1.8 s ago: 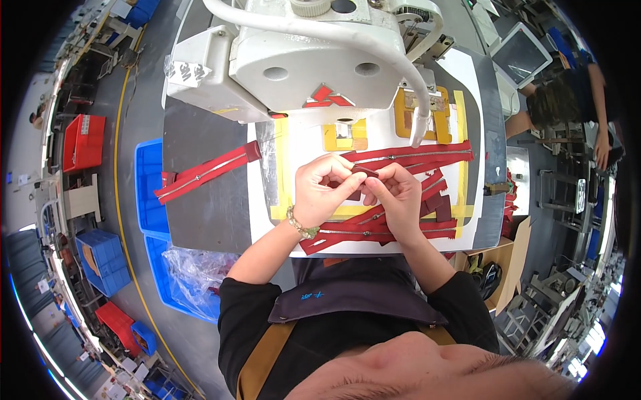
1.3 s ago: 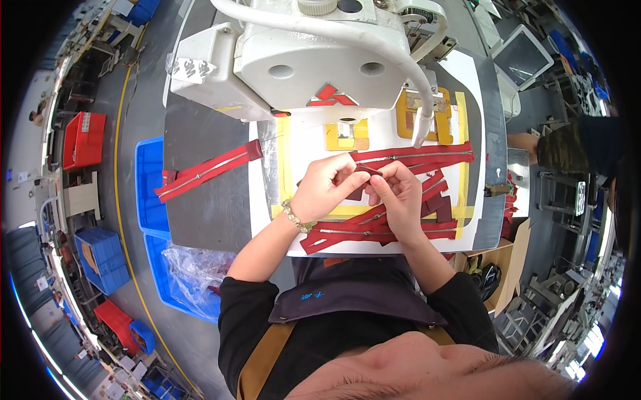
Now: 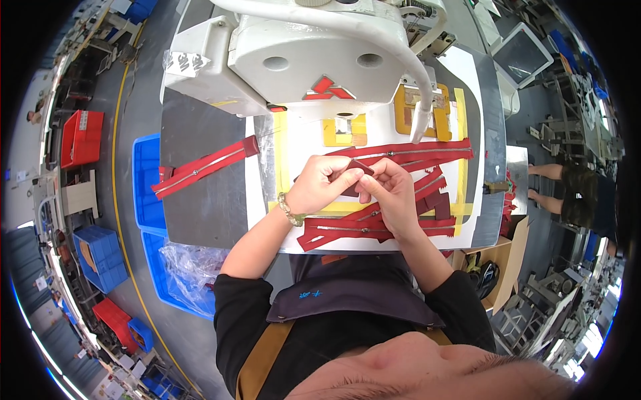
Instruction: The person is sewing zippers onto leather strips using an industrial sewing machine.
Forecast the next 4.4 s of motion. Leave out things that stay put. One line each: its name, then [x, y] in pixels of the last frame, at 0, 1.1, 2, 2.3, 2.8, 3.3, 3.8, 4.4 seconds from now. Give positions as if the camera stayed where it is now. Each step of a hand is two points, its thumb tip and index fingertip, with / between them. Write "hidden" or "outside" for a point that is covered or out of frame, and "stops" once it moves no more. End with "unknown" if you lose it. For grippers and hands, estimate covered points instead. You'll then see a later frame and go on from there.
maroon leather patch: [360, 168] [362, 170] [357, 182] [352, 155] [344, 126] stops
left hand: [359, 172]/[357, 182] [361, 186]/[348, 193] [348, 179]/[335, 183] [339, 149]/[341, 156] [330, 147]/[338, 131] [336, 147]/[340, 130] [325, 149]/[337, 133] [312, 148]/[323, 141]
right hand: [362, 177]/[367, 178] [365, 177]/[373, 183] [357, 191]/[363, 196] [359, 156]/[367, 164] [347, 122]/[353, 131] [347, 125]/[359, 135] [373, 141]/[355, 131] [373, 145]/[356, 132]

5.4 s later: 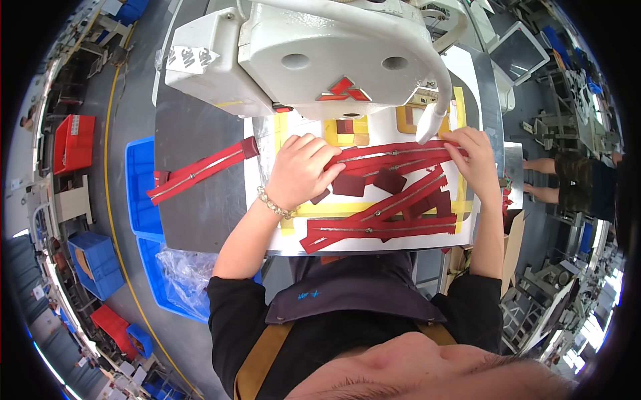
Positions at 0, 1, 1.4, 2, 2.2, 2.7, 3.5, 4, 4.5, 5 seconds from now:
red zipper: [383, 229] [380, 235] [381, 224] [396, 130] [396, 130] [395, 128] [396, 126] [387, 124] [387, 125] [379, 126]
left hand: [337, 165]/[335, 155] [355, 234]/[356, 228] [347, 227]/[348, 223] [376, 180]/[386, 163] [375, 184]/[376, 152] [384, 189]/[381, 141] [384, 187]/[380, 139] [363, 178]/[370, 160] [364, 184]/[368, 169] [364, 189]/[363, 161]
right hand: [447, 147]/[446, 140] [387, 243]/[390, 223] [407, 232]/[413, 227] [437, 120]/[440, 131] [441, 121]/[443, 133] [440, 121]/[444, 129] [449, 104]/[457, 109] [383, 109]/[377, 94] [392, 127]/[378, 116] [401, 137]/[379, 125]

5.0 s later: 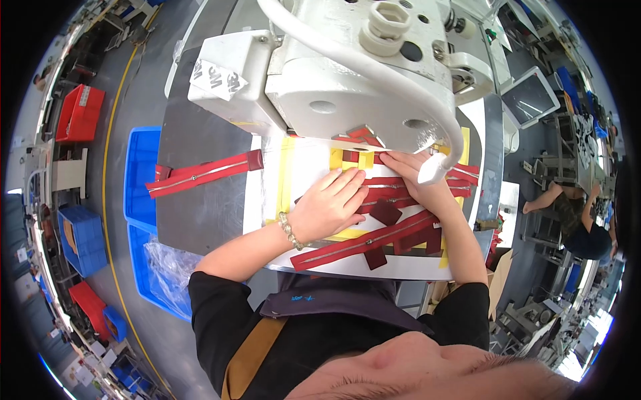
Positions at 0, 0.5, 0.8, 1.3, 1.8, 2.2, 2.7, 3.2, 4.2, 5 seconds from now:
left hand: [361, 217]/[364, 190] [360, 222]/[363, 193] [361, 226]/[362, 195] [359, 225]/[361, 194] [360, 222]/[362, 193] [360, 224]/[360, 199] [364, 222]/[371, 199] [360, 224]/[366, 200] [352, 231]/[360, 206] [361, 228]/[364, 190]
right hand: [404, 171]/[385, 157] [407, 183]/[395, 167] [401, 184]/[395, 172] [402, 184]/[396, 168] [400, 182]/[393, 169] [400, 184]/[394, 171] [401, 181]/[396, 170] [401, 183]/[392, 168] [400, 180]/[386, 159] [384, 192]/[374, 179]

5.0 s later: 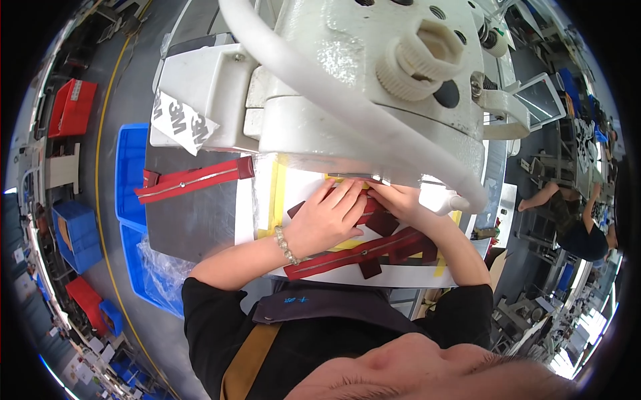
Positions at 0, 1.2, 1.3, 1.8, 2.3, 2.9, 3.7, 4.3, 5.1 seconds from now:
left hand: [357, 236]/[361, 197] [321, 182]/[336, 170] [319, 186]/[334, 174] [328, 180]/[338, 171] [332, 178]/[346, 166] [325, 178]/[332, 154] [321, 175]/[338, 155] [322, 174]/[337, 156] [318, 171]/[335, 154]
right hand: [381, 198]/[371, 186] [379, 192]/[375, 179] [380, 193]/[375, 179] [372, 193]/[367, 177] [365, 187]/[359, 167] [360, 182]/[356, 164] [361, 181]/[356, 164] [365, 179]/[356, 163] [367, 181]/[363, 167]

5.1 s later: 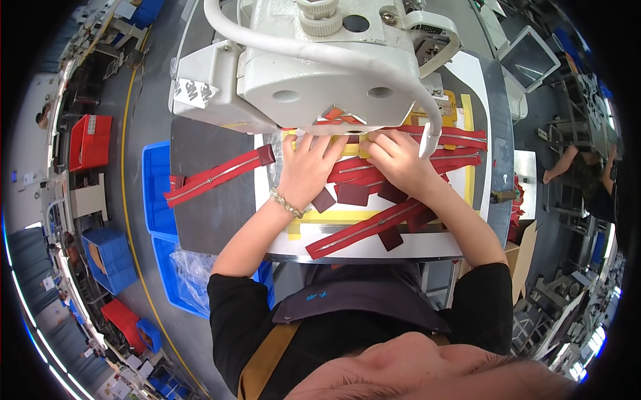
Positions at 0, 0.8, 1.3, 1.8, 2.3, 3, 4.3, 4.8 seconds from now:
red zipper: [419, 134] [432, 124] [425, 122] [424, 136] [431, 135] [414, 136] [407, 137] [404, 133]
left hand: [328, 155]/[342, 137] [338, 146]/[324, 124] [336, 146]/[321, 128] [329, 159]/[323, 134] [332, 161]/[326, 131] [334, 161]/[326, 135] [336, 162]/[328, 139] [337, 163]/[330, 140]
right hand: [375, 157]/[369, 143] [371, 151]/[371, 142] [370, 151]/[370, 131] [373, 162]/[369, 151] [376, 155]/[373, 142] [396, 126]/[396, 109] [389, 138]/[384, 127] [391, 134]/[391, 124]

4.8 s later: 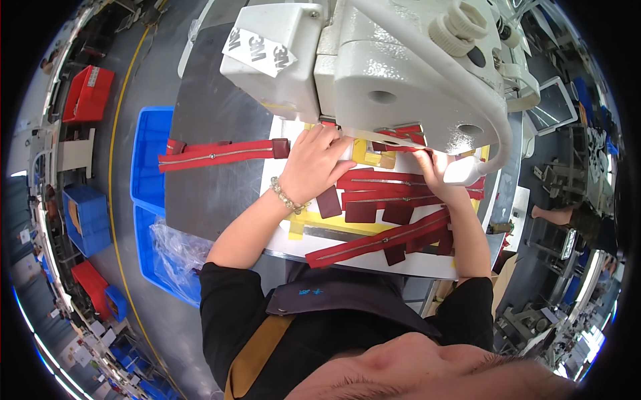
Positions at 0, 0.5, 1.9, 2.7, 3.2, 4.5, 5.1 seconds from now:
maroon leather patch: [379, 146] [376, 147] [407, 182] [344, 187] [329, 179] stops
red zipper: [426, 151] [430, 160] [462, 240] [291, 239] [294, 232] [310, 225] [310, 226]
left hand: [351, 165]/[350, 141] [353, 167]/[359, 143] [350, 152]/[331, 155] [335, 179]/[326, 175] [332, 181]/[335, 148] [325, 157]/[335, 149] [326, 160]/[336, 146]
right hand: [413, 149]/[415, 140] [380, 151]/[384, 135] [438, 239]/[427, 208] [290, 287]/[276, 236] [296, 274]/[286, 229] [325, 197]/[327, 205] [327, 196]/[329, 202]

